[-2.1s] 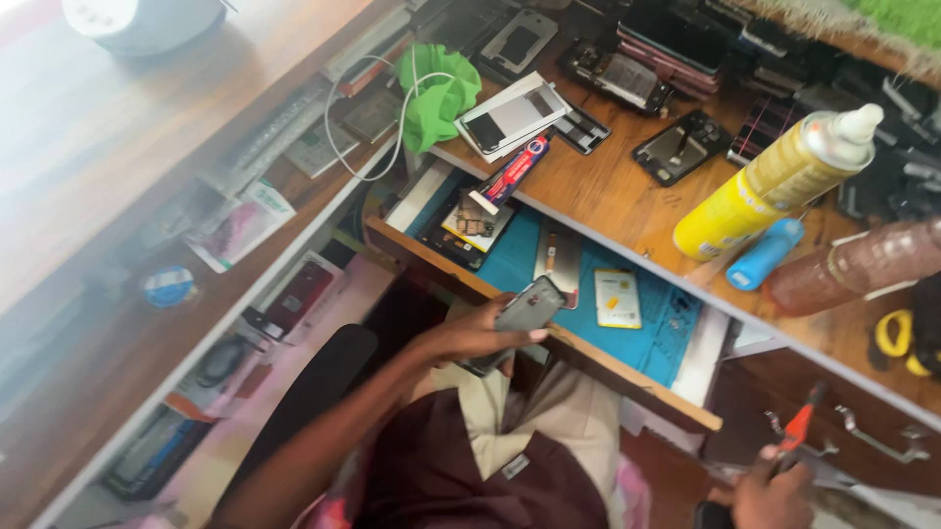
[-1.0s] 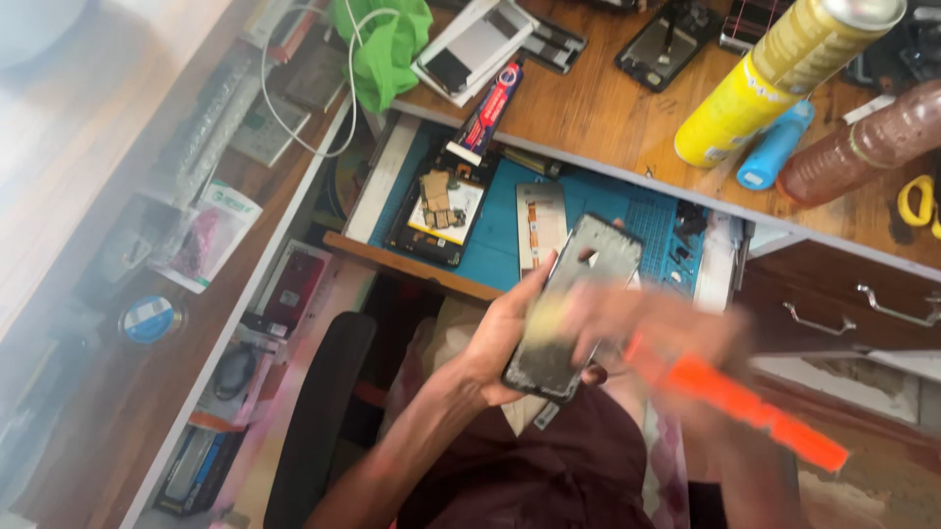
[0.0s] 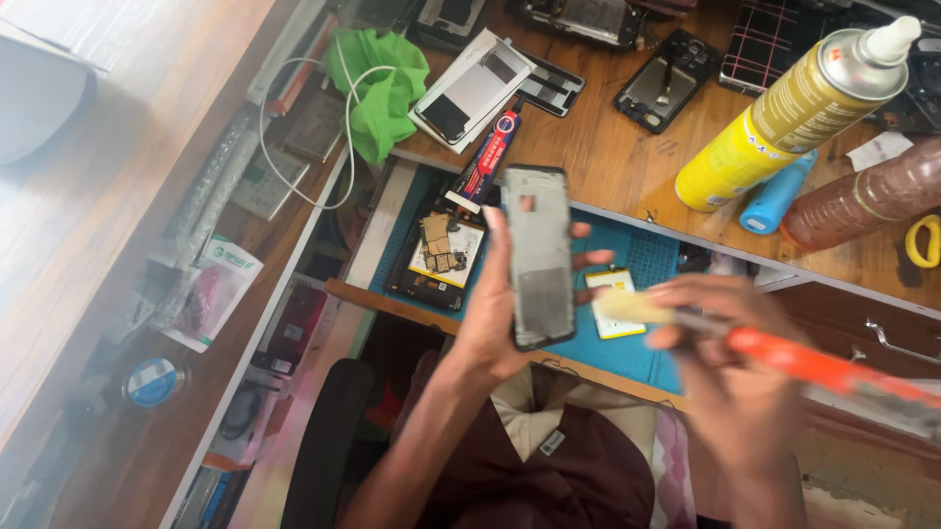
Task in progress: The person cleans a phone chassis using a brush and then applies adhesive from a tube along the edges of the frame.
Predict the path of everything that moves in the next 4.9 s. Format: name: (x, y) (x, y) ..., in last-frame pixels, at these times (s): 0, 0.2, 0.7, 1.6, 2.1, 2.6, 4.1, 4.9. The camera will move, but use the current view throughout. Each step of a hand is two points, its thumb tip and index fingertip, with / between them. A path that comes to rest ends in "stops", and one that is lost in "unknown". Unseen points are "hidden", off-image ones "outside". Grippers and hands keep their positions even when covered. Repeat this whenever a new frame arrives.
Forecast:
grey phone chassis frame: (540, 257) (546, 257) (524, 320) (566, 351) (579, 363) (584, 334) (535, 318) (571, 273)
orange-handled brush: (765, 350) (673, 404) (773, 343) (657, 402) (689, 429) (791, 412) (652, 493) (691, 406)
left hand: (482, 216)/(576, 213) (497, 220)/(568, 209) (471, 280)/(551, 269) (505, 285)/(621, 296) (570, 339)/(581, 265) (605, 356)/(599, 264) (493, 269)/(544, 224) (574, 279)/(566, 204)
right hand: (630, 335)/(634, 307) (600, 351)/(585, 330) (656, 327)/(656, 313) (612, 429)/(610, 380) (657, 351)/(653, 316) (674, 301)/(688, 278) (577, 438)/(547, 408) (611, 329)/(605, 313)

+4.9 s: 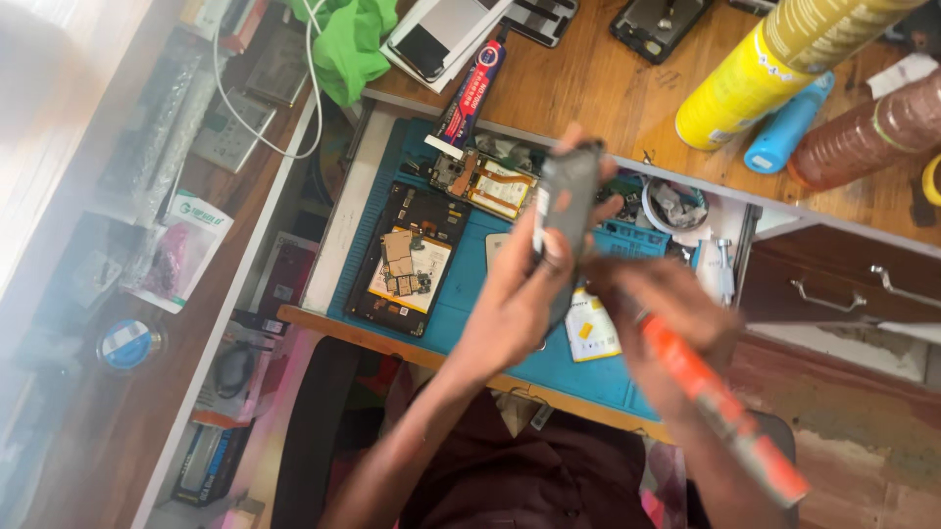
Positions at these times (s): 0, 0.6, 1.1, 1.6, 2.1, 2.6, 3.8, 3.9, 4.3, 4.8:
grey phone chassis frame: (565, 228) (531, 216) (526, 223) (528, 247) (596, 247) (617, 266) (671, 284) (669, 284) (667, 279) (624, 244)
orange-handled brush: (688, 370) (680, 424) (678, 427) (740, 407) (777, 445) (805, 470) (772, 413) (770, 413) (770, 431) (764, 387)
left hand: (567, 236)/(561, 147) (501, 221)/(494, 133) (490, 218)/(479, 135) (420, 197)/(500, 139) (476, 210)/(628, 196) (501, 206)/(684, 203) (556, 210)/(669, 202) (556, 205)/(666, 206) (553, 189)/(655, 189) (523, 210)/(635, 186)
right hand: (606, 287)/(600, 270) (573, 323)/(554, 331) (602, 312)/(577, 310) (650, 336)/(664, 306) (678, 373)/(698, 334) (741, 427)/(745, 389) (698, 416)/(708, 384) (689, 414)/(701, 383) (674, 413)/(689, 383) (684, 391)/(704, 366)

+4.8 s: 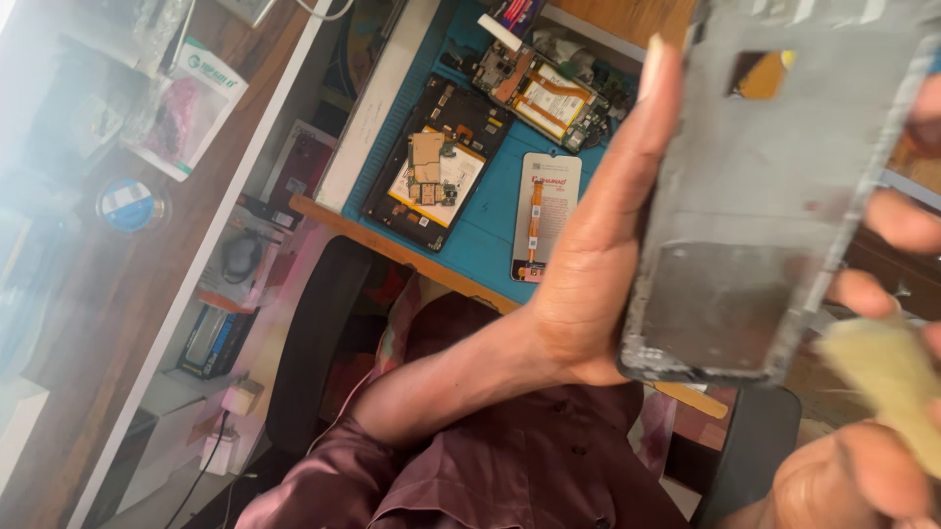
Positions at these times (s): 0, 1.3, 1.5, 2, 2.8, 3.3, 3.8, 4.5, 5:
grey phone chassis frame: (765, 184) (645, 292) (637, 328) (461, 248) (434, 239) (428, 238) (516, 256) (552, 251) (587, 258)
orange-handled brush: (897, 389) (849, 336) (775, 358) (754, 297) (737, 254) stops
replacement phone screen with orange flex cable: (544, 213) (544, 213) (544, 213) (544, 213) (543, 228) (594, 232) (809, 352) (918, 283) (717, 301)
left hand: (642, 118)/(798, 110) (635, 239)/(698, 183) (640, 236)/(692, 190) (430, 193)/(444, 139) (408, 205)/(433, 154) (367, 217)/(429, 139) (442, 337)/(528, 168) (435, 224)/(588, 198) (577, 281)/(614, 198)
right hand: (778, 375)/(809, 350) (710, 231)/(725, 213) (701, 250)/(709, 235) (695, 347)/(720, 334) (514, 228)/(596, 162) (633, 218)/(625, 189) outside/(768, 240) (818, 377)/(867, 233) (663, 380)/(731, 263)

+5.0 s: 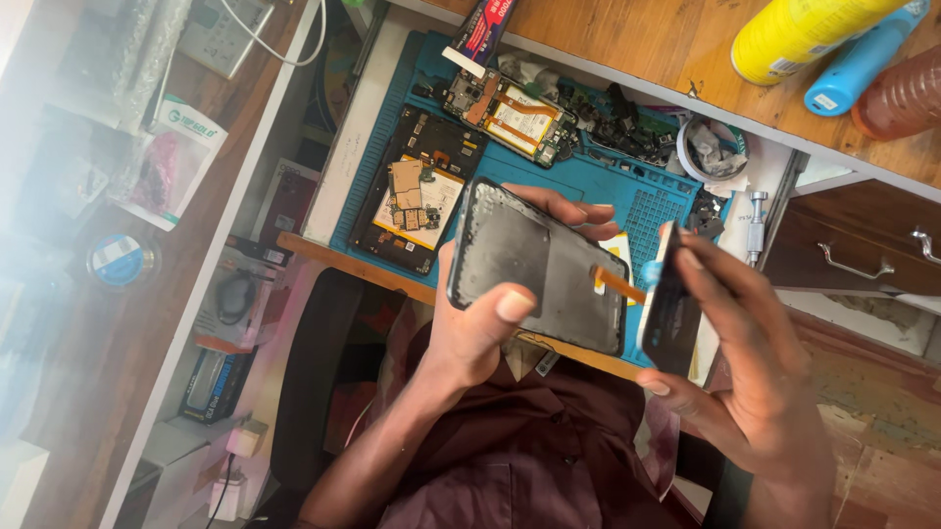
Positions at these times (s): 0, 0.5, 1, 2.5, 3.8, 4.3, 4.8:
grey phone chassis frame: (540, 270) (557, 293) (545, 285) (576, 294) (608, 368) (609, 329) (590, 253)
replacement phone screen with orange flex cable: (672, 301) (677, 328) (595, 323) (498, 319) (585, 386) (593, 349) (582, 256)
left hand: (522, 296)/(568, 207) (583, 383)/(555, 230) (582, 399)/(558, 255) (539, 252)/(560, 218) (545, 374)/(533, 325) (564, 318)/(558, 274) (568, 265)/(497, 101)
right hand: (637, 381)/(689, 261) (636, 395)/(682, 264) (594, 379)/(619, 243) (648, 323)/(715, 234) (723, 411)/(735, 360) (711, 390)/(725, 340) (704, 301)/(660, 294)

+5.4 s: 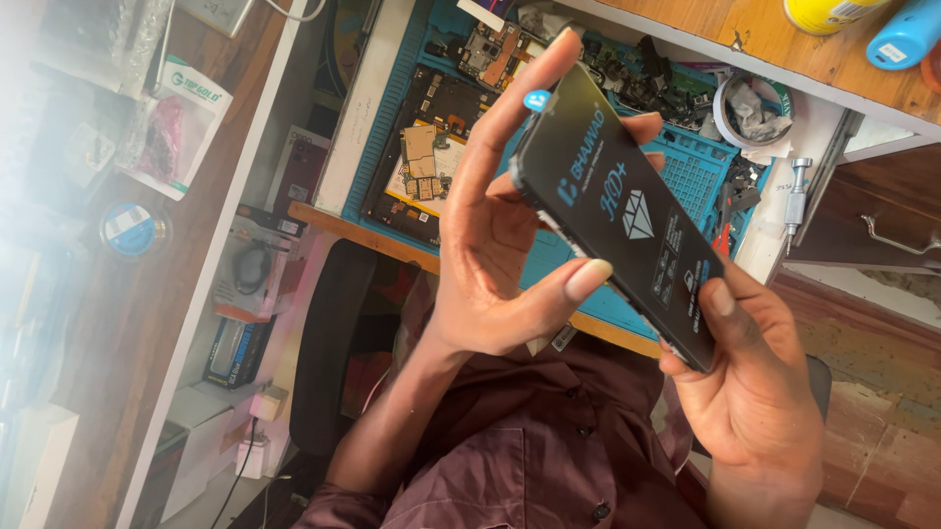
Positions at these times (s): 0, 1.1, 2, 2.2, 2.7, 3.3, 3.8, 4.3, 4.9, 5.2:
grey phone chassis frame: (609, 232) (588, 240) (583, 262) (585, 254) (584, 254) (564, 231) (567, 223) (791, 165) (650, 248) (600, 226)
replacement phone screen with orange flex cable: (620, 216) (592, 234) (579, 258) (580, 251) (576, 250) (553, 235) (520, 227) (531, 212) (550, 203) (531, 190)
left hand: (615, 264)/(549, 65) (620, 268)/(498, 82) (634, 285)/(506, 110) (632, 271)/(522, 115) (602, 255)/(518, 110) (554, 180)/(557, 124) (457, 173)/(513, 91) (507, 150)/(536, 131) (540, 155)/(516, 127) (541, 202)/(514, 145)
right hand: (733, 290)/(679, 266) (629, 340)/(703, 271) (633, 363)/(691, 287) (622, 374)/(687, 290) (649, 365)/(682, 274) (587, 326)/(609, 289) (593, 318)/(635, 236) (783, 309)/(783, 224) (730, 282)/(650, 248) (681, 249)/(611, 227)

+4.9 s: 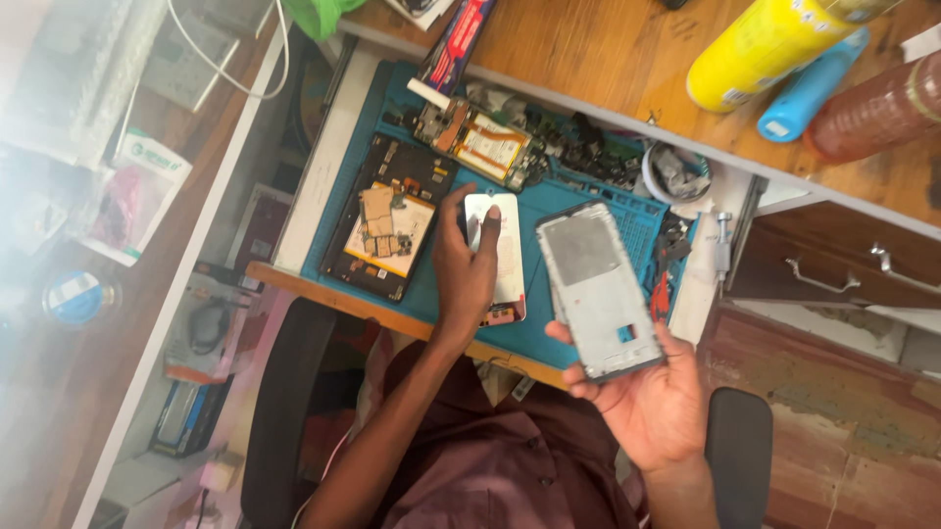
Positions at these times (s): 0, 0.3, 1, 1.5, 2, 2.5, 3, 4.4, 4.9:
grey phone chassis frame: (597, 291) (552, 273) (395, 266) (484, 286) (526, 273) (592, 284) (567, 286) (554, 163) (553, 288)
replacement phone screen with orange flex cable: (497, 259) (481, 248) (438, 252) stops
red and blue adhesive tube: (454, 49) (454, 49) (466, 37) (537, 299) (606, 305) (684, 297) (784, 283) (807, 293) (779, 320)
left hand: (496, 209)/(473, 184) (499, 251)/(472, 200) (370, 241)/(386, 205) (441, 236)/(477, 235) (496, 233)/(535, 255) (559, 241)/(593, 244) (559, 247)/(538, 171) (541, 208)/(540, 206) (570, 272)/(547, 175)
right hand: (667, 321)/(598, 291) (623, 292)/(562, 273) (445, 81)/(442, 88) (529, 313)/(528, 324) (627, 336)/(623, 312) (767, 326)/(739, 289) (778, 335)/(781, 300) (812, 339)/(802, 325) (847, 308)/(785, 288)

